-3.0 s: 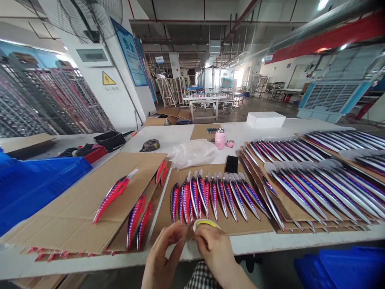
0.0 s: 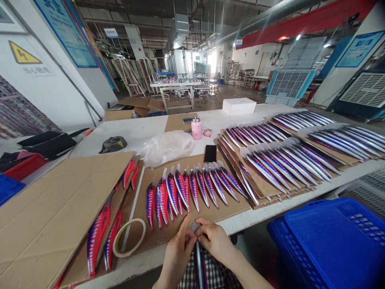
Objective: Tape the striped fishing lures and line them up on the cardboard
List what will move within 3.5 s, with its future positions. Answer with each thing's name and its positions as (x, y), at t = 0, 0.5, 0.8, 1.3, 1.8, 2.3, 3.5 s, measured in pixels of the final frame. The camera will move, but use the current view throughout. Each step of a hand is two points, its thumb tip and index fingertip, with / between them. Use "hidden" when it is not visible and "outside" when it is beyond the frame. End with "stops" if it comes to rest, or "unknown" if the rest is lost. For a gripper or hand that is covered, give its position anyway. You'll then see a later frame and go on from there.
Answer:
left hand: (191, 237)/(190, 215) (190, 238)/(190, 234) (194, 241)/(196, 241) stops

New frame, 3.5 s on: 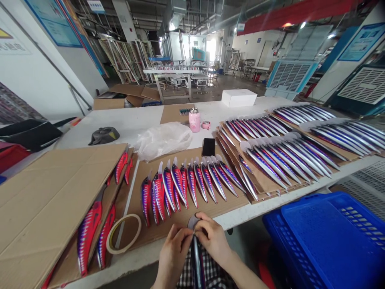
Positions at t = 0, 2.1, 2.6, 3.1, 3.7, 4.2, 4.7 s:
roll of masking tape: (124, 234) (124, 234) (120, 239) (135, 246) (172, 247) (182, 228) (186, 230)
red and purple striped lure: (197, 256) (196, 181) (188, 183) stops
right hand: (201, 232)/(193, 230) (196, 181)/(188, 168) (129, 251)/(121, 249) (137, 250)/(134, 256) (174, 262)/(163, 240) (178, 245)/(172, 241) (178, 243)/(175, 252)

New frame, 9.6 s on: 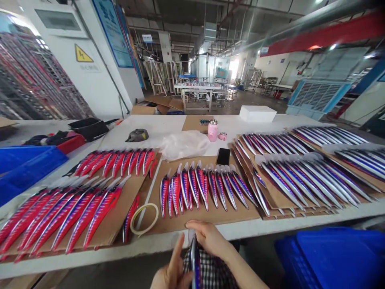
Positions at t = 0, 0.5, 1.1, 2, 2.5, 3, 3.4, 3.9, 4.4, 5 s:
red and purple striped lure: (195, 263) (196, 254) stops
left hand: (187, 257)/(180, 229) (188, 234)/(198, 215) (190, 229)/(190, 235) (190, 233)/(191, 238) (191, 233)/(193, 237) (190, 235)/(194, 237) (191, 235)/(193, 239) stops
right hand: (197, 233)/(183, 229) (200, 237)/(187, 226) (200, 233)/(197, 237) (202, 233)/(198, 239) (201, 234)/(195, 237) (201, 235)/(195, 237) (200, 236)/(193, 230) (201, 231)/(196, 238) (198, 234)/(194, 239) (197, 234)/(193, 238)

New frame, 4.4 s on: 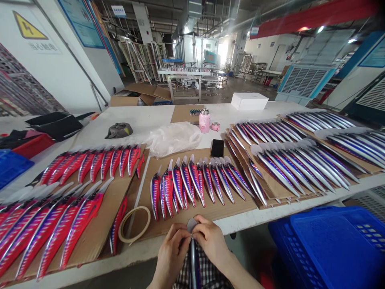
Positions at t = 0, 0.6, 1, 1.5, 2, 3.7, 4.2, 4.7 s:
roll of masking tape: (135, 224) (135, 224) (135, 224) (135, 224) (135, 224) (135, 224) (135, 224) (143, 238)
red and purple striped lure: (194, 257) (194, 257) (193, 258) (194, 258) (193, 257) (210, 176) (201, 177) (201, 177)
right hand: (195, 233)/(191, 240) (194, 234)/(191, 239) (194, 234)/(189, 238) (195, 233)/(190, 238) (196, 233)/(190, 237) (210, 178)/(203, 161) (150, 231)/(140, 232) (146, 253)/(143, 252)

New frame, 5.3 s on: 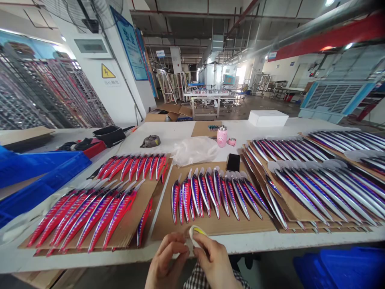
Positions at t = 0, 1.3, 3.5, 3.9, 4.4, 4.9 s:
roll of masking tape: (199, 238) (169, 242) (168, 215) stops
red and purple striped lure: (121, 211) (121, 211) (211, 278) (213, 271) (214, 264) (213, 265)
left hand: (186, 251)/(185, 257) (148, 252)/(149, 268) outside/(202, 251) (209, 241)/(219, 225) (209, 241)/(212, 231) (209, 245)/(214, 229)
right hand: (198, 252)/(190, 239) (168, 253)/(162, 265) (217, 240)/(203, 238) (219, 241)/(208, 233) (220, 243)/(213, 244) (220, 243)/(213, 244)

